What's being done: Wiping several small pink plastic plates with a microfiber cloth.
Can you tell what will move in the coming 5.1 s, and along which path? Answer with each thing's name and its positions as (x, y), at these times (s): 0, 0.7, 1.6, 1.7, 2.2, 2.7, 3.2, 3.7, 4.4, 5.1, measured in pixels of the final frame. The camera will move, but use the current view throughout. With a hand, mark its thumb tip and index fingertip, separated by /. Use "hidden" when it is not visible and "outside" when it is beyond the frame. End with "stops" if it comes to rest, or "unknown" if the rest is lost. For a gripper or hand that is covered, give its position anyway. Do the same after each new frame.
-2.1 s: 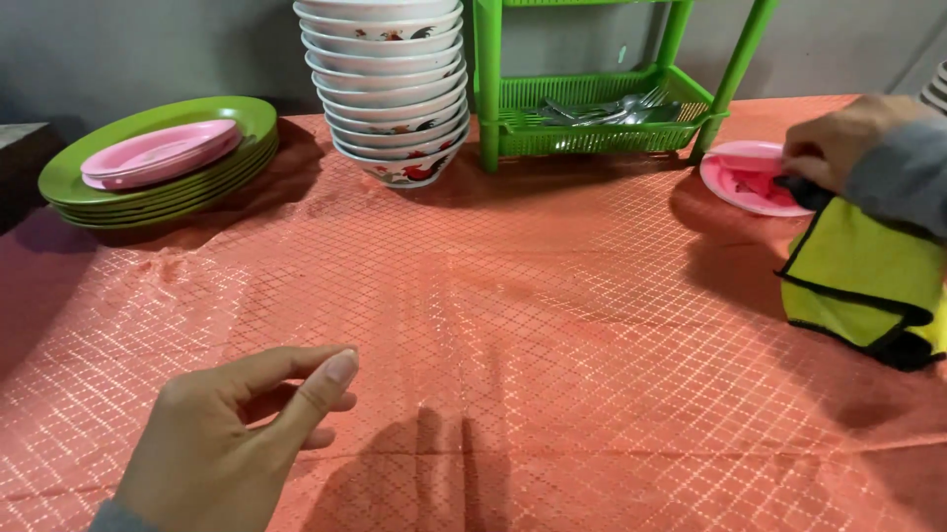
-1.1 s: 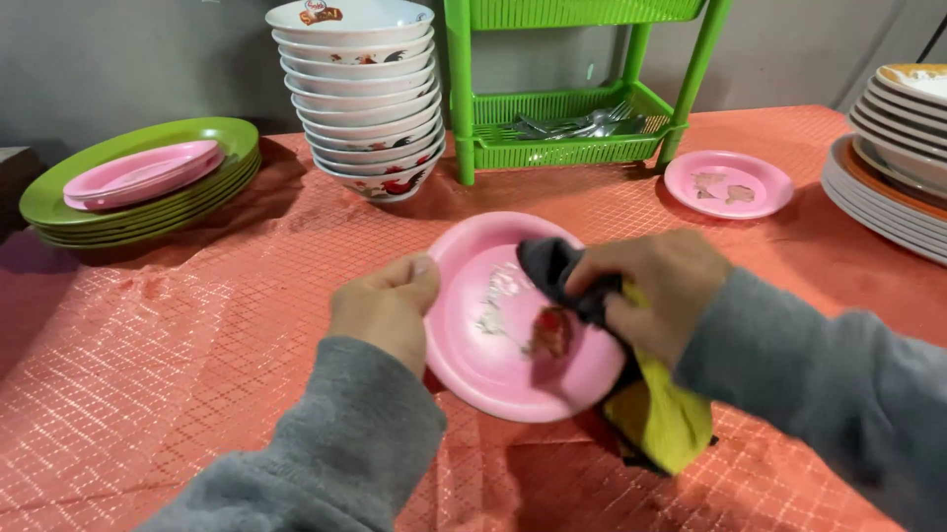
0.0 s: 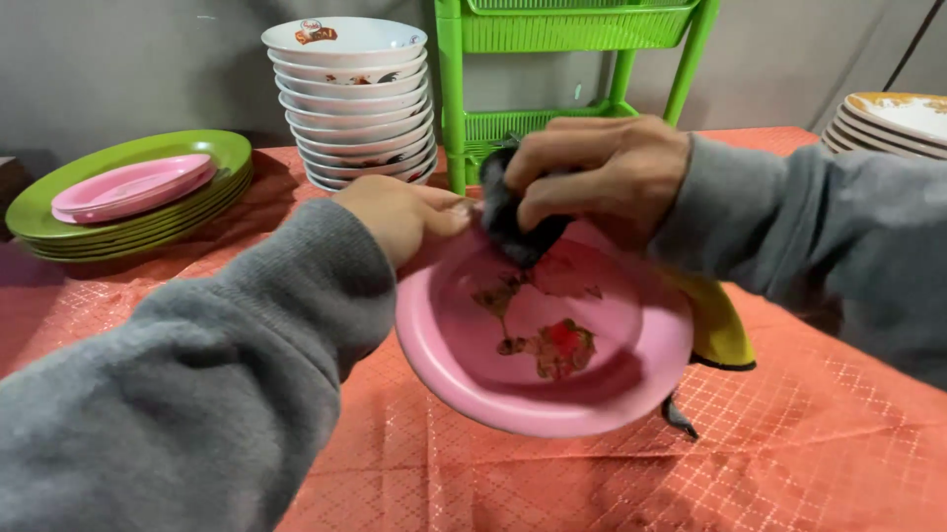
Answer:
small pink plate with red flower print: (543, 322) (543, 221) (516, 228) (514, 249) (507, 218) (489, 220) (505, 242) (552, 195) (558, 269) (562, 235)
yellow and dark gray microfiber cloth: (673, 296) (617, 357) (629, 346) (641, 346) (636, 360) (626, 373) (631, 371) (671, 287) (666, 273) (670, 309)
left hand: (456, 220)/(463, 219) (471, 224)/(489, 231) (439, 216)/(470, 226) (423, 225)/(443, 234) (474, 237)/(490, 233) (408, 196)/(442, 192) (437, 219)/(452, 219) (442, 185)/(421, 190) (449, 251)/(480, 242) (476, 300)/(476, 287)
right hand: (560, 220)/(543, 223) (590, 299)/(566, 291) (600, 262)/(576, 254) (620, 263)/(591, 256) (595, 296)/(572, 278) (567, 292)/(538, 269) (597, 305)/(567, 295) (655, 172)/(684, 127) (606, 179)/(574, 160) (671, 201)/(670, 215)

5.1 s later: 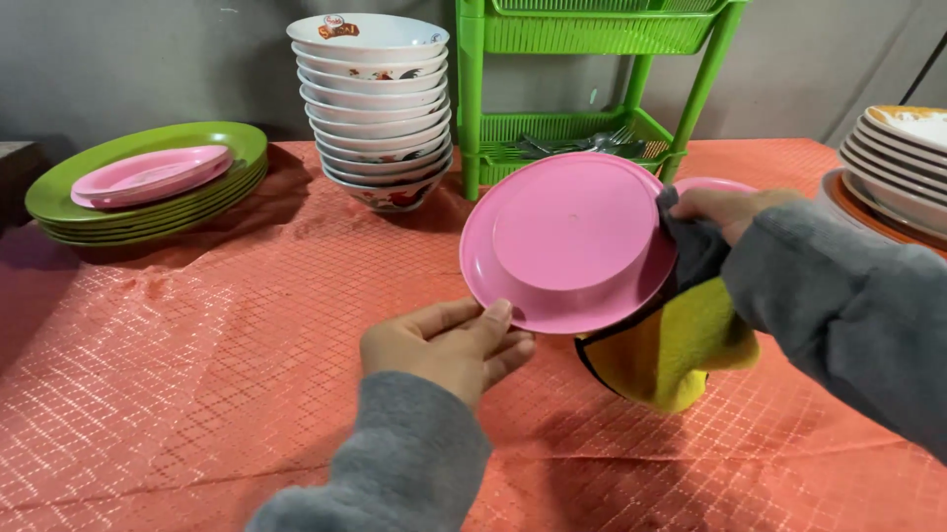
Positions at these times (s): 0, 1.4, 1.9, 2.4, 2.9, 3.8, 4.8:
small pink plate with red flower print: (568, 242) (536, 214) (545, 214) (496, 192) (548, 256) (537, 280) (566, 283)
yellow and dark gray microfiber cloth: (673, 318) (631, 339) (627, 322) (604, 331) (668, 299) (662, 341) (677, 263)
left hand: (483, 308)/(482, 295) (491, 285)/(484, 281) (482, 293)/(476, 285) (474, 258)/(471, 268) (437, 299)/(443, 281) (457, 302)/(461, 270) (452, 311)/(502, 262)
right hand: (676, 210)/(675, 223) (643, 221)/(649, 239) (633, 215)/(628, 226) (627, 213)/(638, 221) (649, 189)/(640, 159) (640, 212)/(626, 189) (499, 277)/(487, 265)

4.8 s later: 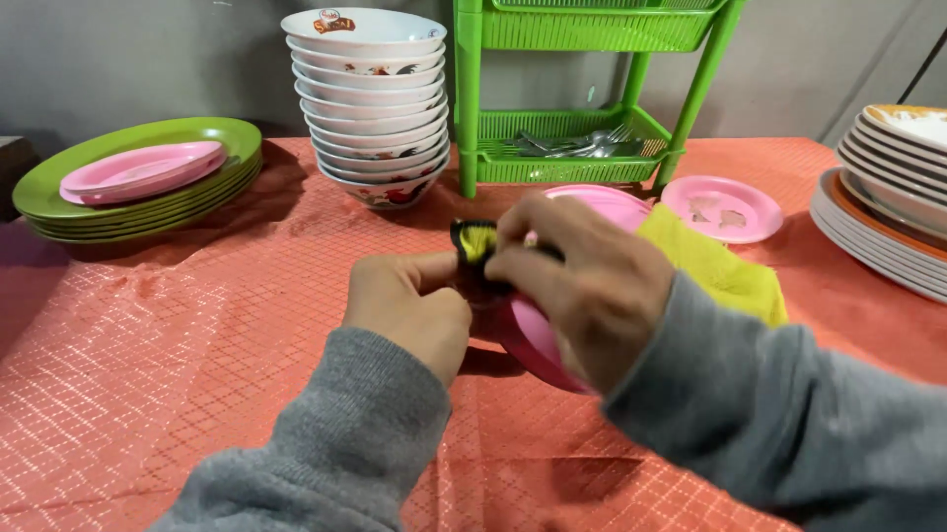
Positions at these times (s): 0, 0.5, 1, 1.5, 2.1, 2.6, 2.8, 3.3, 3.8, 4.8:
small pink plate with red flower print: (580, 285) (568, 260) (585, 290) (505, 257) (157, 156) (123, 117) (143, 144) stops
small pink plate with worn brown print: (721, 208) (721, 208) (721, 208) (721, 208) (721, 208) (721, 208) (721, 208) (709, 207) (695, 192) (531, 260)
yellow and dark gray microfiber cloth: (688, 266) (651, 309) (541, 291) (661, 331) (658, 372) (639, 372) (636, 373) (757, 311) (772, 304) (565, 311)
left hand: (460, 312)/(511, 264) (483, 285)/(493, 251) (476, 326)/(515, 271) (440, 292)/(433, 255) (70, 160)/(91, 131) (121, 158)/(123, 134) (141, 168)/(137, 142) (262, 311)/(263, 282) (366, 365)/(365, 340) (443, 260)/(456, 249)
right hand: (508, 278)/(496, 267) (650, 258)/(607, 234) (580, 307)/(527, 289) (616, 277)/(588, 253) (681, 334)/(658, 315) (653, 322)/(637, 309) (651, 324)/(637, 311) (719, 232)/(727, 192) (719, 202)/(718, 197) (545, 363)/(515, 301)

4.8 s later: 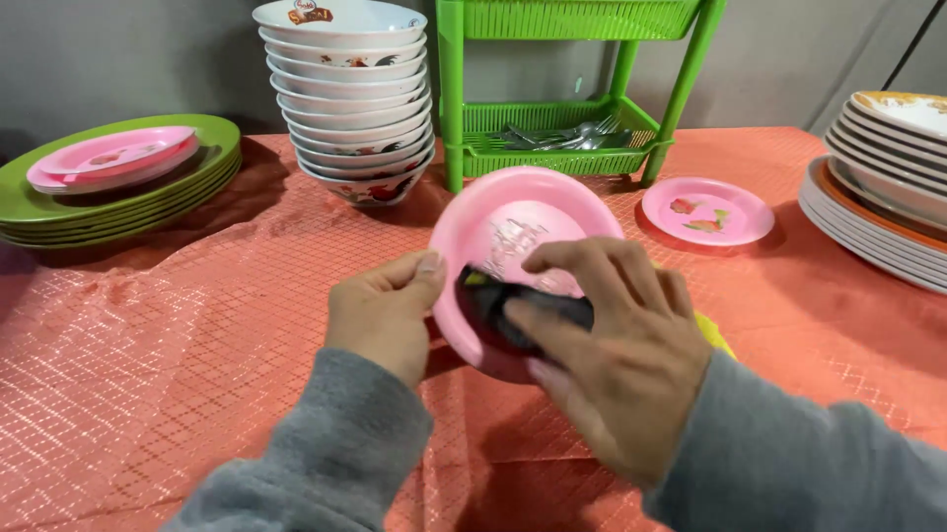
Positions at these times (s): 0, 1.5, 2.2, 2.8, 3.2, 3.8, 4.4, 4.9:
small pink plate with worn brown print: (528, 273) (532, 311) (545, 362) (526, 268) (537, 222) (538, 245) (525, 255) (516, 229)
yellow and dark gray microfiber cloth: (562, 318) (619, 350) (654, 338) (518, 355) (513, 325) (570, 364) (613, 382) (588, 377)
left hand: (434, 266)/(448, 254) (431, 273)/(445, 272) (440, 282)/(464, 293) (457, 302)/(463, 290) (449, 301)/(454, 286) (433, 282)/(455, 293) (413, 260)/(417, 261) (480, 287)/(476, 275)
right hand: (543, 373)/(510, 308) (558, 390)/(529, 367) (573, 270)/(526, 275) (591, 344)/(560, 314) (572, 371)/(552, 316) (637, 330)/(593, 286) (611, 299)/(579, 285) (585, 366)/(551, 319)

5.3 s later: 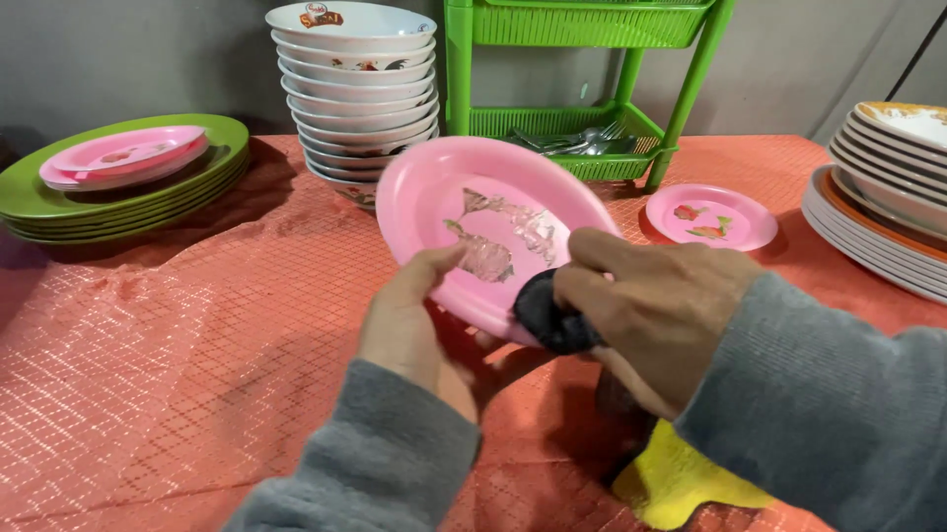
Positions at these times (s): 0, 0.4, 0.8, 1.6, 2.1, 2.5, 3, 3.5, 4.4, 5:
small pink plate with worn brown print: (499, 239) (512, 258) (547, 246) (503, 245) (518, 271) (515, 265) (539, 311) (481, 296) (508, 341) (532, 269)
yellow and dark gray microfiber cloth: (636, 399) (667, 394) (628, 402) (664, 401) (629, 422) (642, 410) (691, 321) (639, 407) (683, 386) (677, 365)
left hand: (454, 254)/(478, 239) (444, 249)/(469, 249) (459, 253)/(476, 243) (460, 260)/(477, 252) (459, 279)/(457, 316) (430, 207)/(499, 220) (462, 212)/(467, 229) (370, 219)/(378, 239) (416, 278)/(393, 304) (399, 343)/(424, 365)
right hand: (615, 333)/(591, 299) (647, 319)/(636, 275) (630, 310)/(605, 291) (647, 318)/(595, 275) (589, 367)/(551, 325) (582, 329)/(558, 291) (613, 151)/(637, 135) (567, 264)/(575, 267) (582, 240)/(578, 227) (618, 227)/(617, 215)

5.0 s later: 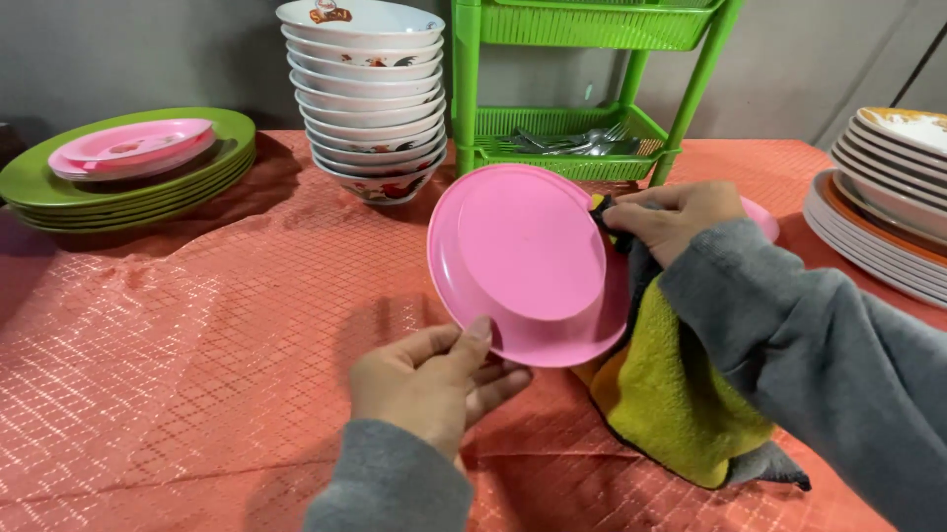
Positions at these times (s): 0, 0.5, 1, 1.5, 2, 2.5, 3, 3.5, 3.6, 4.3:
small pink plate with worn brown print: (530, 265) (501, 275) (499, 242) (497, 254) (529, 287) (519, 279) (542, 296) (533, 290) (546, 286) (544, 279)
yellow and dark gray microfiber cloth: (673, 362) (666, 361) (589, 399) (581, 405) (708, 339) (651, 368) (627, 376) (658, 369) (651, 374) (661, 357)
left hand: (397, 338)/(421, 360) (380, 279)/(393, 292) (414, 286)/(418, 291) (484, 322)/(475, 321) (394, 308)/(411, 309) (457, 305)/(465, 284) (466, 300)/(477, 280) (444, 301)/(455, 281) (458, 299)/(470, 273) (456, 293)/(465, 270)
right hand: (616, 224)/(615, 212) (616, 243)/(601, 227) (618, 246)/(611, 228) (598, 299)/(598, 297) (639, 212)/(617, 187) (603, 209)/(605, 196) (582, 229)/(561, 199) (632, 245)/(611, 224) (600, 225)/(582, 211) (590, 192)/(553, 182)

